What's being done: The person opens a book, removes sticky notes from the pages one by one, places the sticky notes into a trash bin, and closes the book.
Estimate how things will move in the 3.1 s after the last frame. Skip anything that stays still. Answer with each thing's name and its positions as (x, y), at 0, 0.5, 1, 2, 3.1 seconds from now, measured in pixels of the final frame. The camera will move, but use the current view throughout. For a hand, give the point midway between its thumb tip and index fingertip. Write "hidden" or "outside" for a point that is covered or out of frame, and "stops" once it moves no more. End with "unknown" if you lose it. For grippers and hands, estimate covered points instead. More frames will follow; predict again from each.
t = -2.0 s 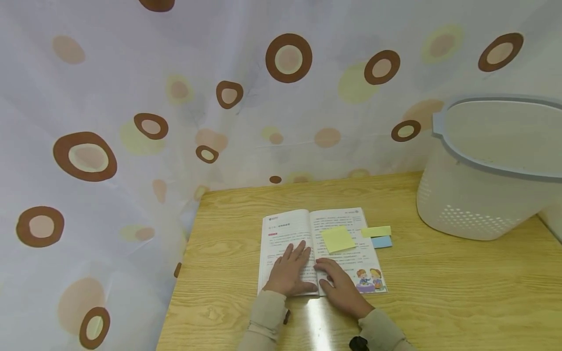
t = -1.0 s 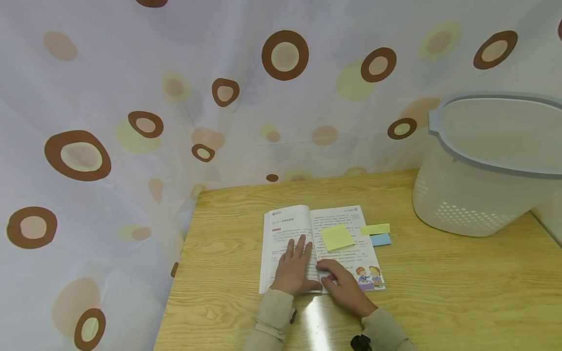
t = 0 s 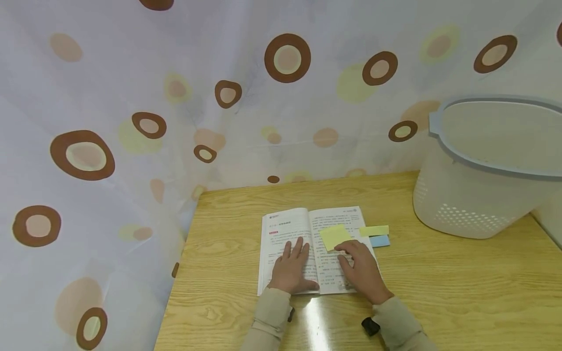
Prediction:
yellow square sticky note: (335, 237) (335, 237) (335, 237) (335, 231) (345, 222)
right hand: (341, 249) (346, 241) (348, 240) (349, 235) (363, 222)

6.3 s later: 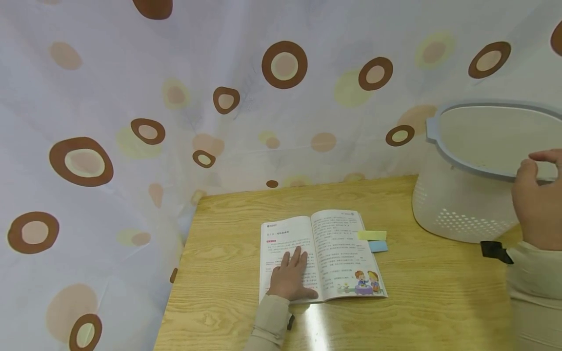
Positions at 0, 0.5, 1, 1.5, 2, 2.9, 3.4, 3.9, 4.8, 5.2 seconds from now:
narrow yellow sticky tab: (372, 235) (372, 235) (372, 235) (368, 235) (368, 233) (371, 233) (379, 217) (379, 202) (541, 145) (533, 155)
right hand: (533, 154) (419, 198) (376, 228) (375, 225) (375, 227) (380, 226) (388, 218) (389, 206) (557, 144) (542, 155)

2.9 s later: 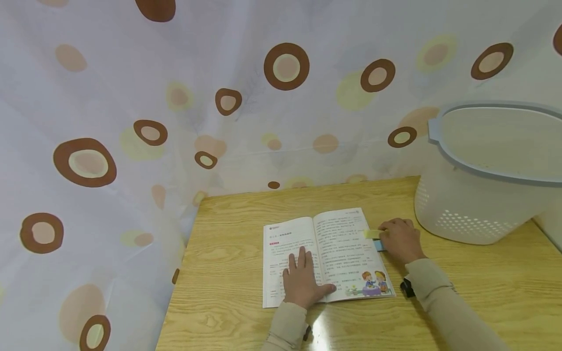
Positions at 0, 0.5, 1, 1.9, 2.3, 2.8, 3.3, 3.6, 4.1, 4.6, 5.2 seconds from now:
narrow yellow sticky tab: (373, 234) (381, 219) (381, 203) (546, 145) (537, 155) (532, 159) hidden hidden hidden hidden hidden
right hand: (382, 228) (390, 219) (392, 207) (561, 145) (547, 155) (548, 157) (545, 159) (532, 169) (415, 223) (376, 246) (377, 244)

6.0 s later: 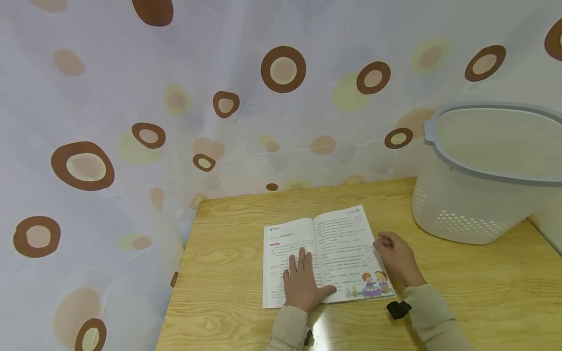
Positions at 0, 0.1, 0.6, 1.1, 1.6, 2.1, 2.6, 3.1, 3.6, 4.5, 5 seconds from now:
right hand: (379, 235) (379, 235) (374, 236) (355, 243) (340, 249) (339, 255) (325, 258) (320, 270) (320, 275) stops

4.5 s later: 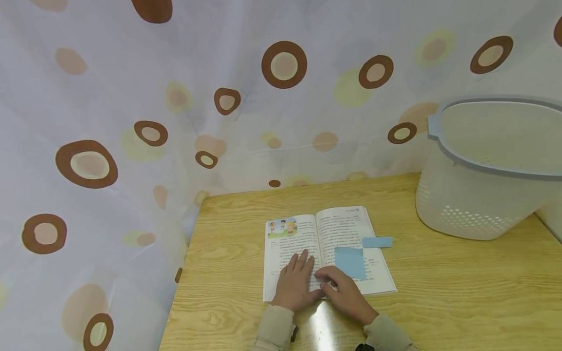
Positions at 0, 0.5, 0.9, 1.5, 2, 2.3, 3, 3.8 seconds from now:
right hand: (323, 275) (323, 275) (326, 274) (353, 255) (355, 252) (350, 251) (354, 251) (356, 252)

